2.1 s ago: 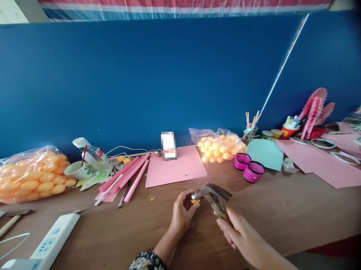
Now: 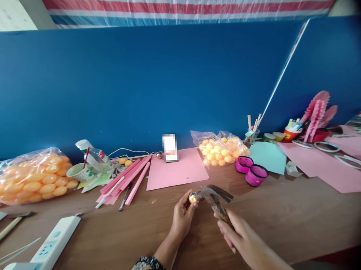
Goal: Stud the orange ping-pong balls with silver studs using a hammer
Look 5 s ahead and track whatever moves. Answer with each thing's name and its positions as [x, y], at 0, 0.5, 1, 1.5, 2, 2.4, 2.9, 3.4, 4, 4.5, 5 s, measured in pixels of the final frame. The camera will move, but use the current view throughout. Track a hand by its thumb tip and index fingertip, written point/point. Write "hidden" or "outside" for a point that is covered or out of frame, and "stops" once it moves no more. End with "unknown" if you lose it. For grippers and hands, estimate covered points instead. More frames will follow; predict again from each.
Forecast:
large claw hammer with wooden handle: [226, 218] [227, 217] [225, 218] [223, 218] [226, 216] [226, 215] [222, 217] [222, 217] [224, 218] [229, 214] [245, 201]
right hand: [221, 219]/[217, 217] [221, 218]/[216, 216] [220, 218]/[216, 217] [219, 217]/[214, 217] [221, 216]/[216, 216] [221, 215]/[216, 215] [220, 218]/[215, 216] [220, 220]/[215, 218] [222, 220]/[217, 218] [227, 216]/[223, 218] [243, 199]/[239, 196]

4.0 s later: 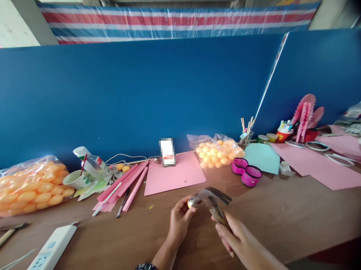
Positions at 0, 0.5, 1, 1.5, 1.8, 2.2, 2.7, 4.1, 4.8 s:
orange ping-pong ball with silver studs: [192, 203] [189, 201] [190, 201] [190, 201] [189, 201] [187, 199] [185, 197] stops
large claw hammer with wooden handle: [222, 220] [226, 216] [243, 202] [246, 201] [244, 200] [243, 197] stops
left hand: [195, 207]/[192, 197] [190, 202]/[189, 194] [190, 201]/[190, 195] [190, 202]/[189, 195] [190, 201]/[190, 195] [185, 199]/[185, 191] [183, 197]/[183, 188] [186, 197]/[189, 191] [186, 197]/[187, 191]
right hand: [218, 221]/[214, 219] [223, 217]/[219, 219] [239, 200]/[235, 197] [236, 194]/[234, 191] [236, 192]/[233, 185] [206, 203]/[200, 193] [190, 200]/[187, 194] stops

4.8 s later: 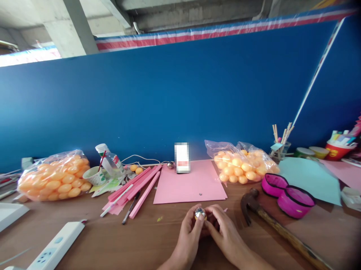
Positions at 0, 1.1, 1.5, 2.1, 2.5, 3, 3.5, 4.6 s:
small silver stud: [200, 194] [200, 194] [200, 194] [200, 194] hidden hidden hidden [209, 205]
right hand: [206, 220]/[205, 214] [206, 220]/[204, 216] [206, 220]/[204, 215] [205, 196]/[203, 191] [201, 195]/[198, 195] [202, 195]/[201, 197] [202, 195]/[201, 196] [211, 206]/[210, 207]

